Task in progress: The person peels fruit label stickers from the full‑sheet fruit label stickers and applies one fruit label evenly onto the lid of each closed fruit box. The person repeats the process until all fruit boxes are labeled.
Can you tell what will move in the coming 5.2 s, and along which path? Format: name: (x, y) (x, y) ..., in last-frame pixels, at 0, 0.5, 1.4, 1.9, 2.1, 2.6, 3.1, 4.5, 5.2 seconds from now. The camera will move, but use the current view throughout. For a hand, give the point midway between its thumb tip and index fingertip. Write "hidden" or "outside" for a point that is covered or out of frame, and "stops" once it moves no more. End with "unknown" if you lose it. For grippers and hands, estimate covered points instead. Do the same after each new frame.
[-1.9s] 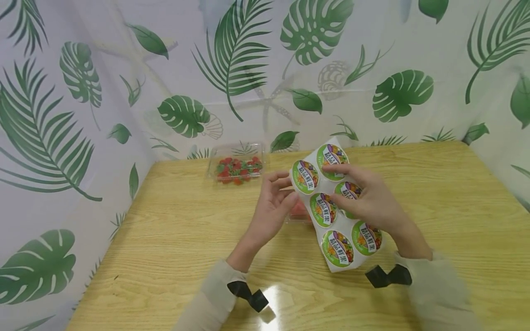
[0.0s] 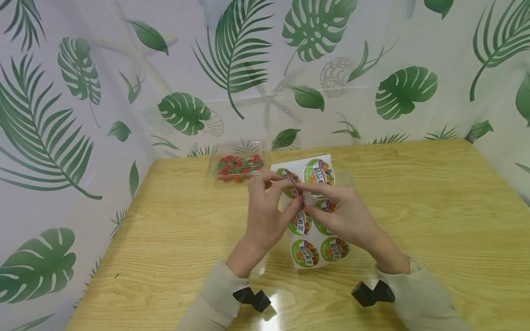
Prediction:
sheet of fruit label stickers: (311, 212) (312, 207) (313, 208) (313, 207) (313, 207) (314, 207) (316, 205) (342, 187) (367, 184)
left hand: (302, 188) (304, 190) (303, 189) (303, 191) (302, 191) (298, 190) (294, 187) (287, 184) (287, 184)
right hand: (306, 196) (304, 196) (306, 199) (309, 203) (309, 204) (311, 203) (311, 200) (339, 187) (367, 170)

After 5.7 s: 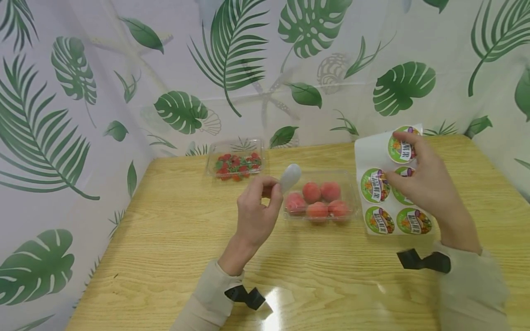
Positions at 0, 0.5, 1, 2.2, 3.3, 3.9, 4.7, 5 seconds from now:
sheet of fruit label stickers: (393, 182) (401, 196) (402, 207) (405, 203) stops
right hand: (387, 155) (389, 166) (390, 179) (401, 182) (399, 184) (395, 175) (308, 192) (293, 197)

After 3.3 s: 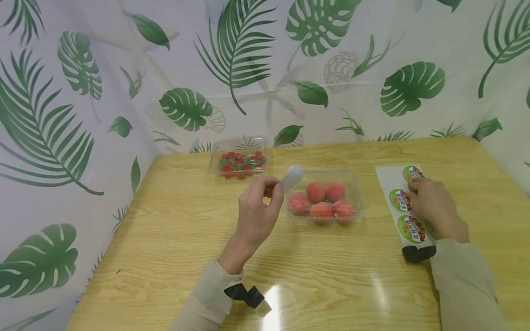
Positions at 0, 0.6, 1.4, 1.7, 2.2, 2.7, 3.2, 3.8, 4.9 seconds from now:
oval fruit label sticker: (291, 178) (291, 177) (292, 177) (297, 182) (295, 186) (296, 186) (303, 185) (304, 186) (319, 178)
left hand: (286, 183) (285, 182) (289, 182) (290, 184) (294, 186) (299, 187) (296, 185) (299, 186) (314, 178)
right hand: (405, 186) (401, 176) (314, 192) (298, 197) (300, 198) (311, 193) (319, 187) (321, 185) (332, 177)

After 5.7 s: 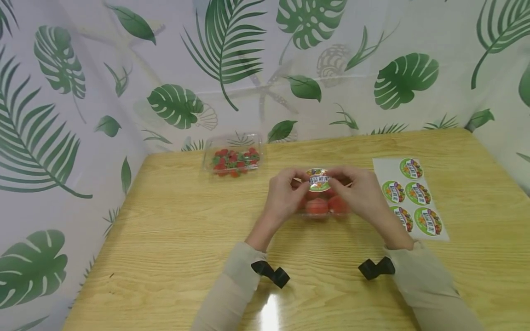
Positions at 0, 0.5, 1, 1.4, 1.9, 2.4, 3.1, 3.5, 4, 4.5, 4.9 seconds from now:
right hand: (330, 177) (332, 179) (331, 182) (330, 184) (329, 184) (329, 185) (328, 186) (328, 188) (325, 188) (325, 188) (321, 188)

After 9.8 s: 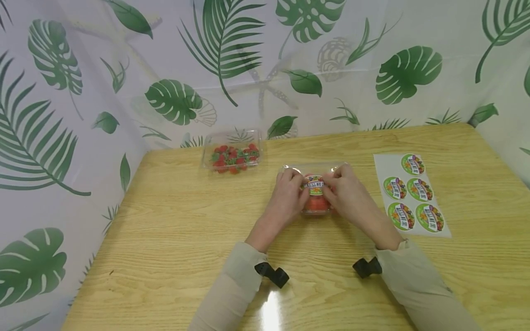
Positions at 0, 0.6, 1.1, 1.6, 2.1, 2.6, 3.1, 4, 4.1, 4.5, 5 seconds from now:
left hand: (311, 185) (316, 181) (312, 186) (314, 190) (316, 180) (312, 183) (309, 175) (302, 180) stops
right hand: (327, 184) (323, 180) (326, 186) (325, 189) (321, 180) (328, 182) (328, 176) (333, 177) (333, 176) (336, 178) (338, 180)

